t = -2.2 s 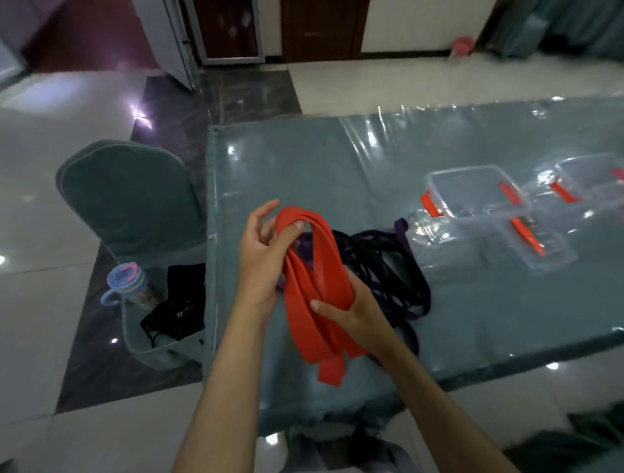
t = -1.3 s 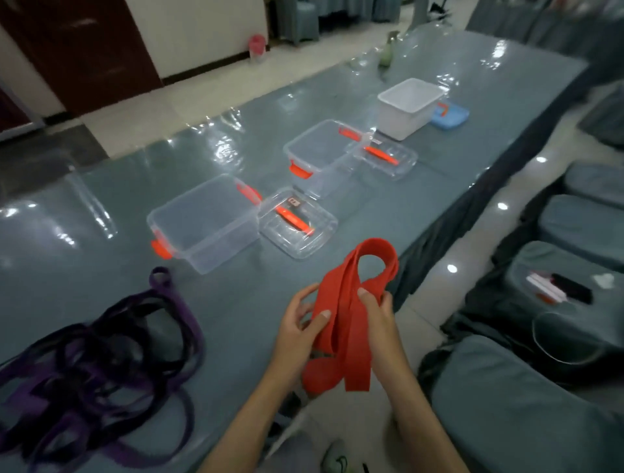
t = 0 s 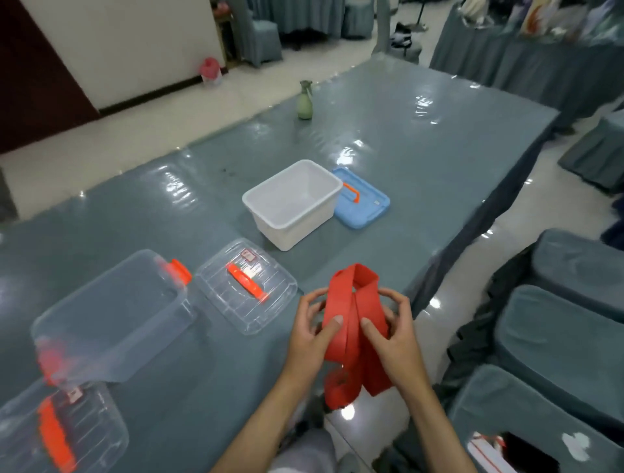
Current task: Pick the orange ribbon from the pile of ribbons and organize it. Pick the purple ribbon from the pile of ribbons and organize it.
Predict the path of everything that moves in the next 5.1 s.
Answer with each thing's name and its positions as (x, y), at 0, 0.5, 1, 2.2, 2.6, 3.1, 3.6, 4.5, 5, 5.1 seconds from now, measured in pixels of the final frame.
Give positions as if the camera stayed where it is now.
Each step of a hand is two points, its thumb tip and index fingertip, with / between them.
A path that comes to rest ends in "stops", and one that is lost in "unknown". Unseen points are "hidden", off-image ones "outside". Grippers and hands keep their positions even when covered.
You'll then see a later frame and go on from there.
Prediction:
orange ribbon: (355, 330) (360, 233) (355, 239) (303, 300) hidden hidden hidden hidden hidden hidden
left hand: (340, 320)/(327, 294) (344, 245)/(329, 233) (333, 268)/(320, 258) outside outside outside outside outside unknown
right hand: (363, 320)/(376, 295) (362, 243)/(362, 220) (349, 261)/(339, 242) (184, 471)/(182, 465) outside outside outside outside outside outside

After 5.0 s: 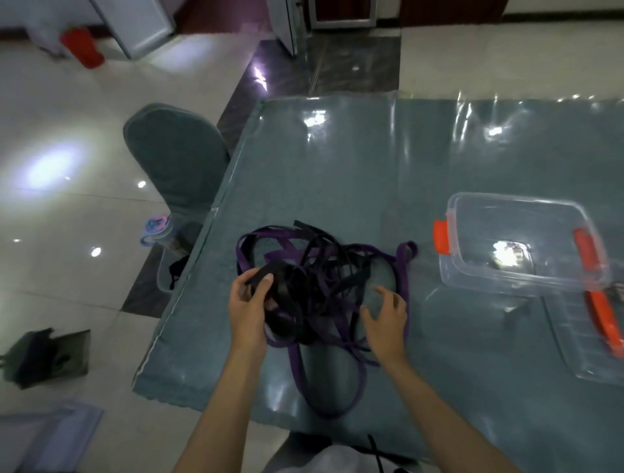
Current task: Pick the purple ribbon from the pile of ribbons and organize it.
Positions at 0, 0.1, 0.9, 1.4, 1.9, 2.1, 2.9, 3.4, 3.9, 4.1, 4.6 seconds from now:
black ribbon: (300, 290) (295, 288) (294, 282) (299, 274) (288, 275) (276, 291) (222, 283) (214, 273) (224, 294) (237, 291) (245, 296)
left hand: (272, 276)/(260, 270) (274, 278)/(252, 267) (265, 289)/(254, 264) (272, 274)/(267, 246) (301, 265)/(300, 250) (295, 283)/(288, 260) (217, 280)/(232, 254) (202, 245)/(199, 224) (216, 291)/(221, 260) (240, 298)/(244, 255) (244, 301)/(250, 285)
right hand: (362, 311)/(375, 294) (360, 302)/(376, 287) (348, 278)/(389, 265) (338, 267)/(371, 254) (315, 283)/(314, 250) (279, 299)/(290, 262) (346, 215)/(348, 225) (362, 228)/(372, 220) (333, 279)/(342, 267) (330, 292)/(335, 279) (315, 287)/(306, 275)

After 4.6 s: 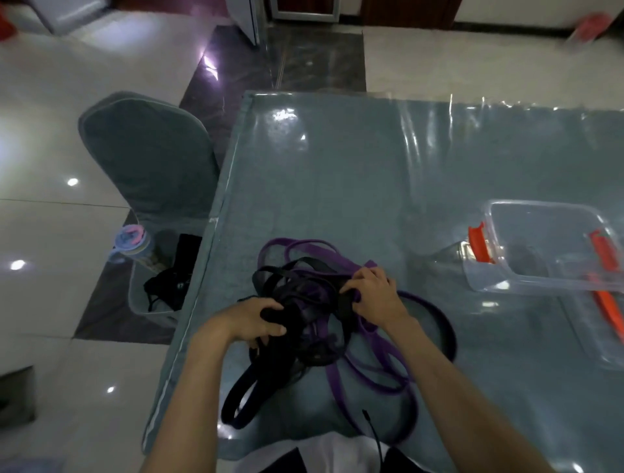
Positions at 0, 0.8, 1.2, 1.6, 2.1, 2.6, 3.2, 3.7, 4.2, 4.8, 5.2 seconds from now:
purple ribbon: (359, 327) (363, 316) (360, 310) (363, 311) (357, 320) (338, 319) (321, 303) (315, 296) (314, 296) (316, 292) (320, 303)
black ribbon: (291, 327) (300, 326) (297, 335) (292, 348) (292, 348) (292, 348) (292, 343) (311, 329) (318, 325) (315, 326) (334, 333)
left hand: (286, 331)/(285, 310) (295, 285)/(293, 292) (277, 287)/(288, 279) (292, 299)/(286, 280) (261, 276)/(265, 261) (256, 307)/(253, 310) (260, 288)/(264, 289) (255, 277)/(250, 265) (254, 285)/(252, 285) (256, 283)/(261, 263) (251, 283)/(253, 261)
right hand: (353, 305)/(341, 291) (391, 312)/(389, 286) (397, 268)/(393, 238) (399, 263)/(390, 236) (424, 298)/(417, 266) (360, 319)/(358, 305) (318, 327)/(317, 317) (342, 313)/(343, 288) (287, 370)/(286, 331) (313, 348)/(324, 332) (349, 318)/(351, 309)

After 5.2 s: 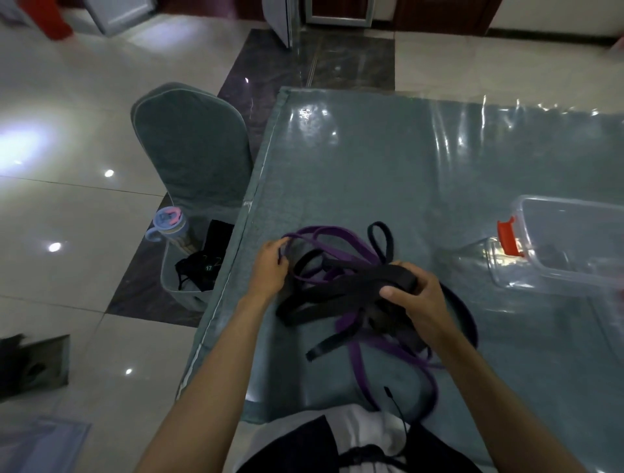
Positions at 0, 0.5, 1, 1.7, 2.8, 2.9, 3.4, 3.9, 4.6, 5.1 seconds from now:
purple ribbon: (346, 283) (350, 294) (351, 278) (346, 295) (353, 287) (354, 289) (355, 281) (368, 294) (377, 297) (378, 298)
black ribbon: (366, 297) (393, 291) (351, 315) (348, 322) (339, 322) (337, 324) (334, 328) (349, 334) stops
left hand: (283, 260)/(286, 240) (271, 305)/(285, 265) (302, 292)/(308, 245) (311, 333)/(306, 267) (318, 322)/(316, 268) (316, 323)/(318, 272) (352, 346)/(336, 271) (330, 312)/(345, 297) (334, 337)/(340, 291) (347, 311)/(322, 277)
right hand: (380, 285)/(381, 281) (462, 237)/(443, 237) (322, 315)/(329, 283) (386, 332)/(397, 299) (360, 336)/(347, 312) (357, 318)/(353, 309) (331, 287)/(314, 281) (405, 329)/(419, 314) (429, 323)/(434, 319) (423, 313)/(430, 295)

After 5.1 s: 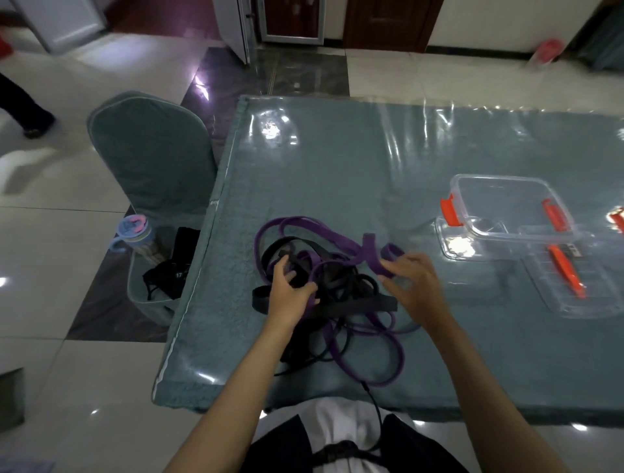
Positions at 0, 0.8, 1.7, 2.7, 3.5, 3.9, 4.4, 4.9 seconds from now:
purple ribbon: (341, 268) (324, 289) (370, 324) (304, 272) (318, 229) (313, 241) (294, 254) (280, 282)
black ribbon: (322, 297) (322, 297) (322, 297) (322, 297) (322, 297) (322, 297) (310, 302) (301, 297)
left hand: (315, 282)/(290, 256) (312, 292)/(310, 272) (390, 364)/(367, 327) (304, 271)/(276, 245) (314, 216)/(279, 182) (322, 259)/(285, 210) (279, 252)/(240, 211) (255, 269)/(221, 224)
right hand: (382, 277)/(386, 260) (426, 319)/(442, 298) (404, 367)/(396, 354) (351, 289)/(350, 283) (354, 218)/(358, 216) (336, 234)/(327, 222) (364, 318)/(353, 294) (320, 317)/(332, 296)

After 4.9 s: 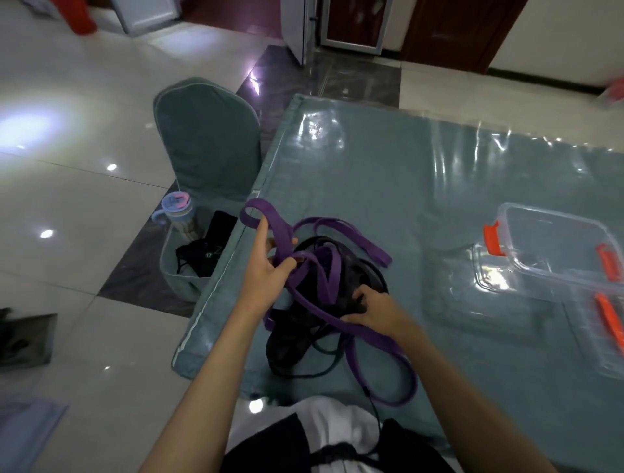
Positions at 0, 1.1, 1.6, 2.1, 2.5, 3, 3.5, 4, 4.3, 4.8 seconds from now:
purple ribbon: (312, 278) (303, 270) (293, 280) (282, 280) (285, 282) (286, 283) (292, 285) (310, 278) (318, 281) (312, 265)
black ribbon: (327, 297) (328, 281) (332, 279) (327, 276) (332, 278) (334, 279) (352, 277) (367, 282) (362, 281) (371, 291)
left hand: (290, 261)/(266, 212) (278, 250)/(252, 207) (271, 257)/(243, 215) (246, 245)/(199, 220) (250, 248)/(207, 220) (262, 268)/(236, 222) (269, 266)/(247, 217) (290, 244)/(266, 201) (301, 239)/(293, 213) (291, 213)/(294, 179)
right hand: (341, 321)/(356, 302) (349, 261)/(375, 242) (353, 314)/(322, 275) (346, 266)/(351, 259) (356, 304)/(309, 283) (332, 303)/(318, 300) (372, 262)/(367, 253) (403, 298)/(394, 276) (358, 290)/(374, 251) (328, 256)/(336, 256)

